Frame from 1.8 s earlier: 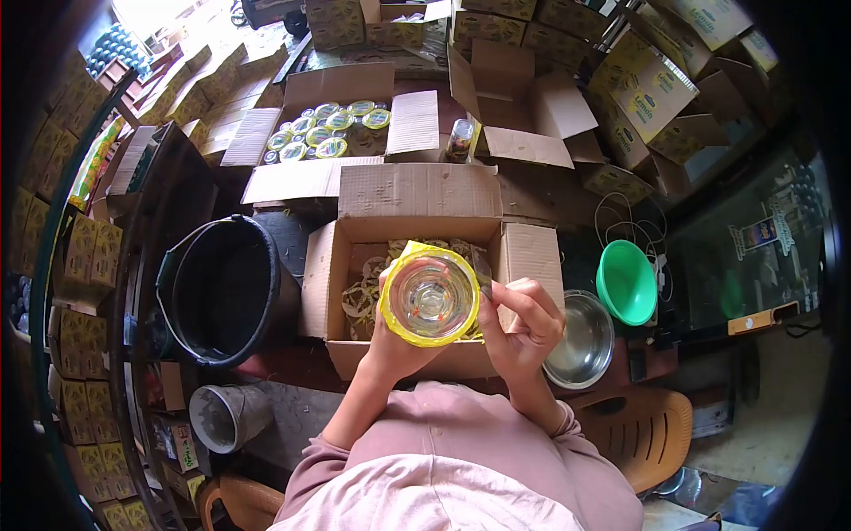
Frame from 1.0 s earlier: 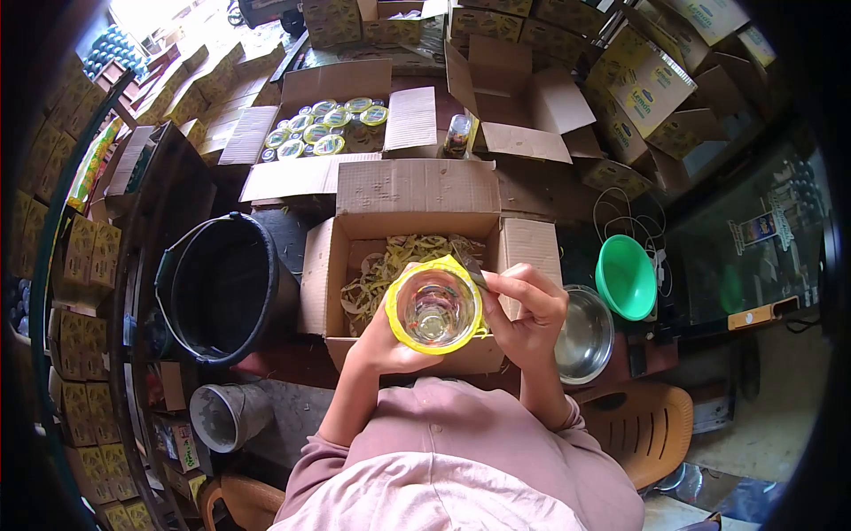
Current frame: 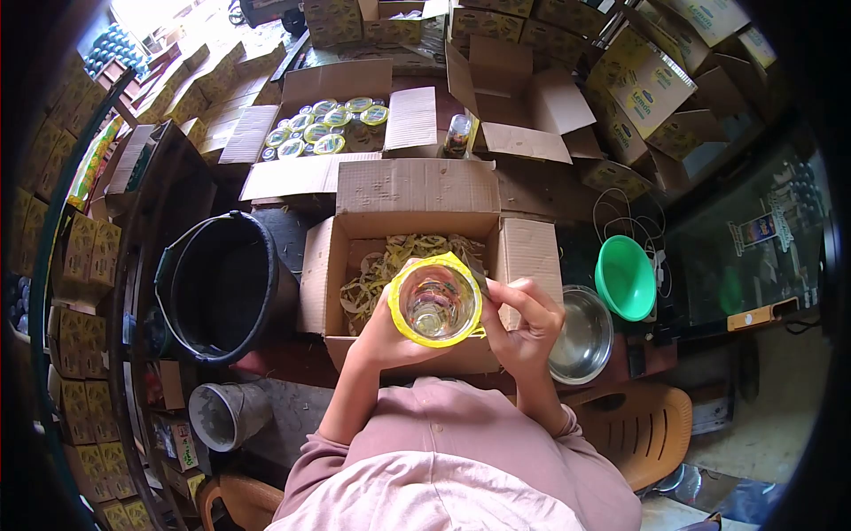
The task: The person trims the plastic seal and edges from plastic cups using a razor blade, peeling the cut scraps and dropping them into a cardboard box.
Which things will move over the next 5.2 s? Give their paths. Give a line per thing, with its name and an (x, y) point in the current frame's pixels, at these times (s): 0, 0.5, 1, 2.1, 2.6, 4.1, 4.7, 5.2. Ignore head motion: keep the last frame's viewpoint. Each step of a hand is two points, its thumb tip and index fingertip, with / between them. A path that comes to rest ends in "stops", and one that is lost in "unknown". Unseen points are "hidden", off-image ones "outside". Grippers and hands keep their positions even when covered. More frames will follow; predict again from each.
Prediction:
clear plastic cup with yellow rim: (435, 303) (442, 317) (432, 279) (441, 292) (416, 280) (433, 284) (433, 301) (431, 297)
metal razor blade: (475, 273) (470, 272) (481, 269) (487, 253) (479, 249) (491, 264) (480, 282) (476, 276)
left hand: (459, 340)/(448, 276) (458, 356)/(460, 293) (447, 322)/(428, 252) (464, 333)/(445, 261) (430, 313)/(415, 251) (453, 320)/(426, 255) (454, 335)/(427, 274) (449, 333)/(426, 269)
right hand: (484, 297)/(486, 284) (483, 297)/(483, 282) (485, 293)/(509, 262) (487, 285)/(499, 260) (487, 274)/(518, 226) (487, 294)/(497, 275) (478, 311)/(486, 295) (478, 305)/(485, 290)

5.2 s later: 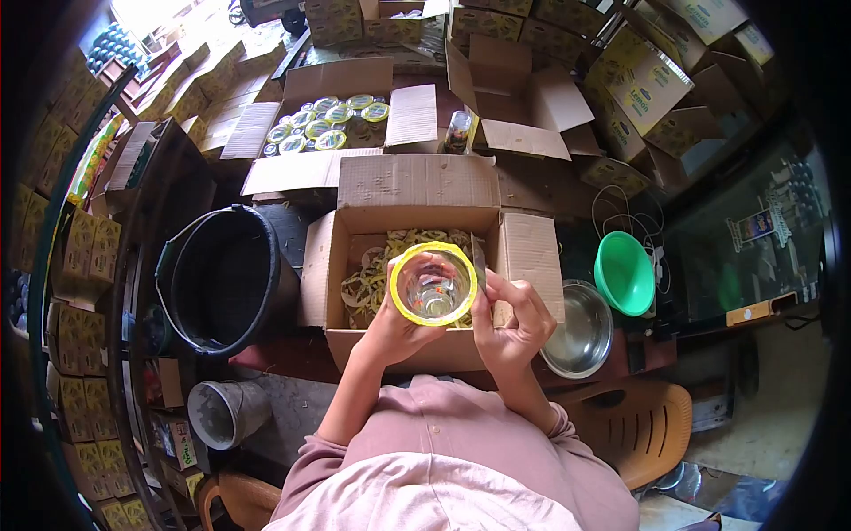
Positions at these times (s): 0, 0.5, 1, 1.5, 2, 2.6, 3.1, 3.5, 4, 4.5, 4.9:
clear plastic cup with yellow rim: (433, 284) (430, 272) (433, 272) (438, 278) (435, 276) (439, 284) (438, 285) (428, 274) stops
metal razor blade: (479, 262) (473, 248) (474, 243) (473, 238) (474, 249) (469, 245) (468, 245) (480, 240) (494, 267) (486, 247) (480, 253)
left hand: (452, 321)/(429, 257) (448, 311)/(429, 247) (446, 312)/(433, 248) (448, 318)/(442, 254) (452, 317)/(436, 249) (451, 322)/(442, 257) (450, 326)/(444, 251) (448, 304)/(433, 246) (456, 303)/(423, 241) (457, 318)/(423, 244) (462, 320)/(425, 243)
right hand: (480, 291)/(487, 275) (479, 276)/(483, 256) (477, 273)/(482, 252) (478, 268)/(483, 246) (482, 275)/(484, 256) (479, 274)/(480, 255) (477, 274)/(479, 254) (479, 274)/(495, 246) (479, 292)/(518, 261) (476, 283)/(510, 248) (470, 288)/(499, 255)

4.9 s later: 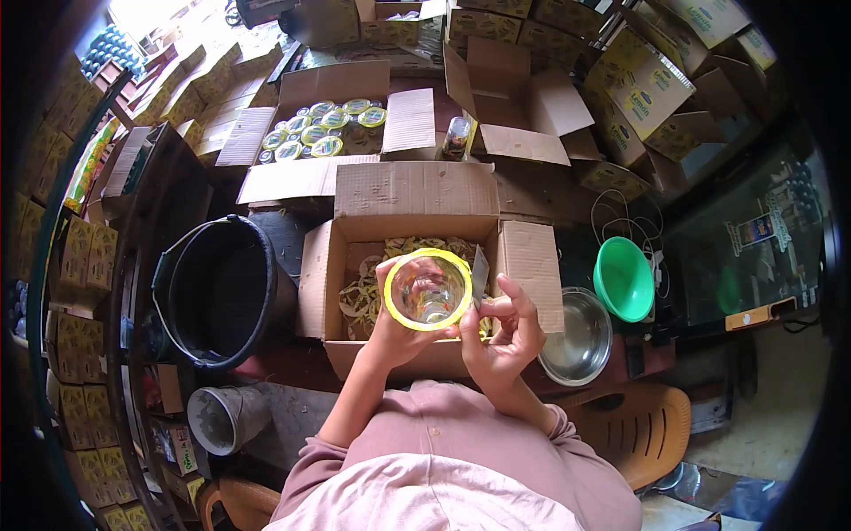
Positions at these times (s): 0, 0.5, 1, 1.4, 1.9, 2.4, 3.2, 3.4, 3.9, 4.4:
metal razor blade: (480, 273) (476, 275) (478, 271) (487, 251) (479, 258) (479, 261) (477, 260) (475, 261) stops
left hand: (461, 339)/(424, 262) (452, 337)/(419, 256) (461, 333)/(418, 261) (462, 331)/(424, 260) (456, 311)/(423, 253) (446, 314)/(424, 253) stops
right hand: (469, 309)/(500, 276) (467, 309)/(500, 278) (471, 304)/(495, 279) (483, 285)/(507, 258) (479, 287)/(497, 263) (477, 290)/(494, 264) (480, 287)/(485, 264) (479, 286)/(483, 263) (478, 289)/(480, 273) (475, 291)/(477, 275)

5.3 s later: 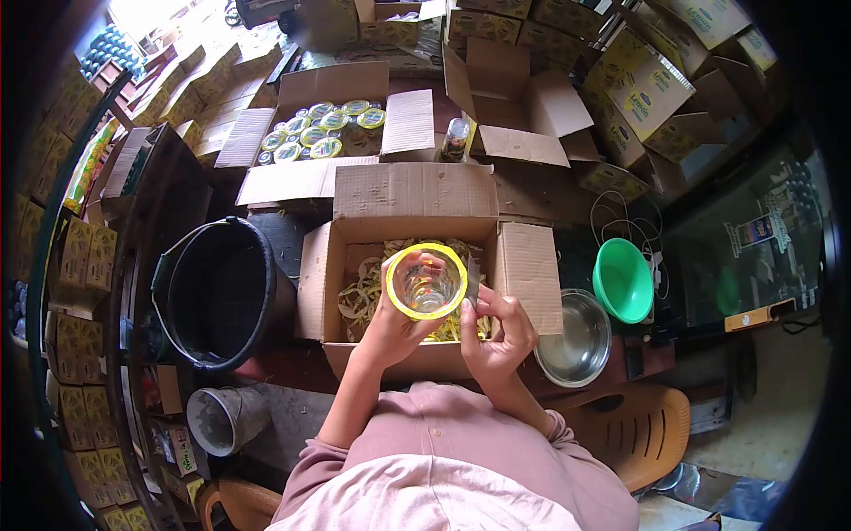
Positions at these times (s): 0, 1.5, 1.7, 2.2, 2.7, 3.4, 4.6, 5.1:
clear plastic cup with yellow rim: (427, 281) (434, 285) (433, 284) (444, 294) (433, 284) (442, 299) (436, 282) (437, 285)
metal razor blade: (473, 279) (481, 273) (478, 278) (485, 262) (474, 271) (471, 264) (475, 277) (483, 270)
left hand: (447, 314)/(421, 257) (452, 317)/(428, 261) (453, 318)/(425, 261) (455, 326)/(427, 265) (450, 317)/(428, 258) (455, 335)/(442, 274) (451, 312)/(429, 254) (456, 316)/(445, 275)
right hand: (470, 305)/(480, 289) (479, 300)/(488, 282) (476, 304)/(485, 287) (483, 291)/(491, 271) (476, 297)/(480, 280) (477, 292)/(478, 270) (474, 304)/(482, 287) (479, 298)/(486, 284)

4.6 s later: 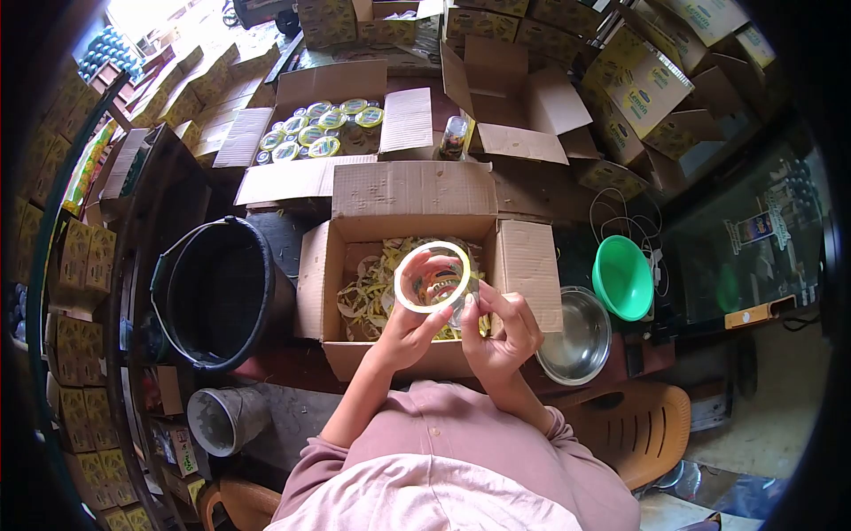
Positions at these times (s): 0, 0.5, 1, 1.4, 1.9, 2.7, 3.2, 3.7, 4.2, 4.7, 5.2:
clear plastic cup with yellow rim: (435, 280) (436, 283) (446, 296) (439, 288) (443, 295) (432, 293) (436, 298) (443, 306) (431, 294) (431, 283) (430, 283)
metal razor blade: (473, 275) (481, 268) (485, 258) (494, 271) (489, 270) (480, 279) stops
left hand: (450, 310)/(427, 252) (455, 314)/(443, 273) (454, 329)/(437, 272) (450, 326)/(427, 263) (451, 332)/(436, 268) (459, 332)/(434, 263) (458, 334)/(439, 270) (459, 341)/(449, 277) (440, 313)/(436, 263) (446, 316)/(426, 257) (458, 314)/(429, 256)

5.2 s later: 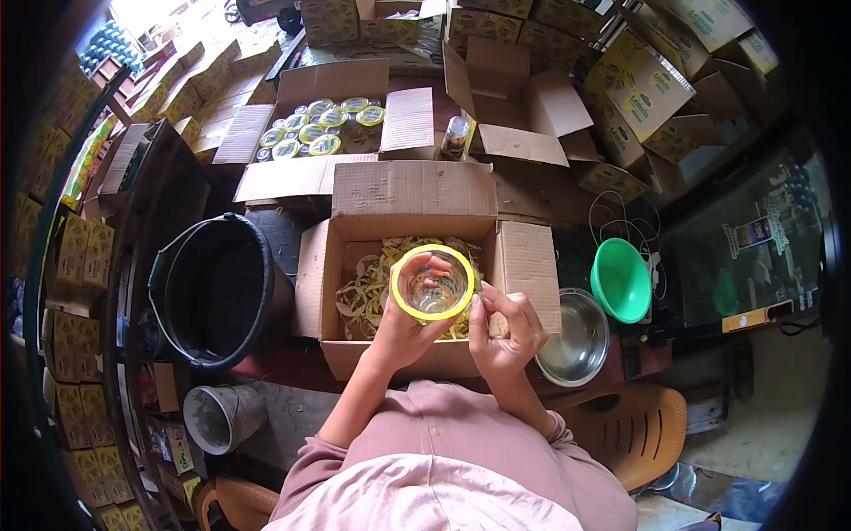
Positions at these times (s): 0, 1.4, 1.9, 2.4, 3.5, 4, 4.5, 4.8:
metal razor blade: (476, 276) (486, 270) (474, 278) (480, 266) (501, 252) (488, 266) (478, 276) (476, 269)
left hand: (460, 314)/(431, 256) (454, 320)/(428, 257) (449, 310)/(422, 255) (449, 319)/(425, 263) (440, 316)/(419, 254) (448, 324)/(421, 261) stops
right hand: (481, 300)/(484, 284) (486, 296)/(492, 280) (478, 304)/(482, 288) (480, 293)/(484, 275) (487, 282)/(496, 256) (486, 285)/(492, 269) (481, 295)/(485, 280) (480, 290)/(482, 277)

